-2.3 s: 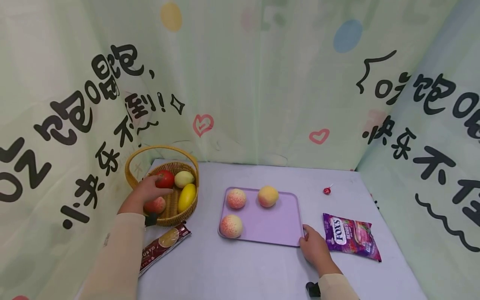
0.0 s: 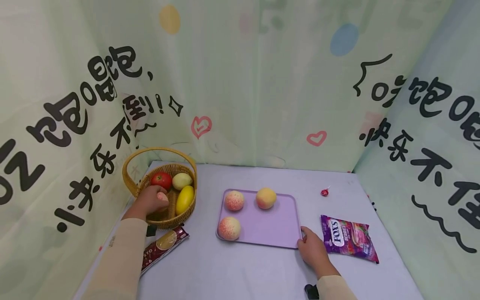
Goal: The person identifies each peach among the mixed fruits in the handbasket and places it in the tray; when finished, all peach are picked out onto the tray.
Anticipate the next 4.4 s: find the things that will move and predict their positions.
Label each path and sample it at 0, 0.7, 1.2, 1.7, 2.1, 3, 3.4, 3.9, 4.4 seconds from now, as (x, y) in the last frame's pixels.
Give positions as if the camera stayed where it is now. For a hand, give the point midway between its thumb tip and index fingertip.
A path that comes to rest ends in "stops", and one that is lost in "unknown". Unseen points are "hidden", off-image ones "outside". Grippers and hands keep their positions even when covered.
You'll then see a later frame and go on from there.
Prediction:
pink and cream peach: (160, 200) (159, 191) (165, 184) (174, 181) (183, 180) (212, 190) (227, 196) (241, 206) (252, 211)
left hand: (175, 197) (174, 188) (179, 180) (190, 178) (199, 178) (227, 188) (241, 195) (256, 204) (266, 210)

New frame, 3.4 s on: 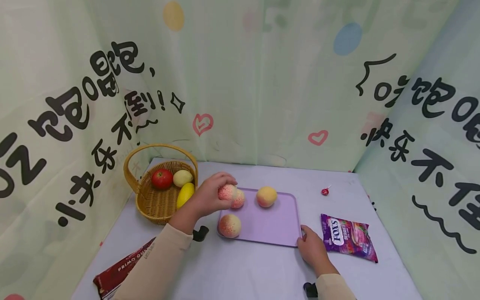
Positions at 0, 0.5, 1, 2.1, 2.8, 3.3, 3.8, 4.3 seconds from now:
pink and cream peach: (228, 194) (242, 204) (253, 209) (265, 224) (265, 227) stops
left hand: (242, 193) (257, 203) (266, 208) (279, 220) (279, 224) (279, 227) (279, 227) (278, 223)

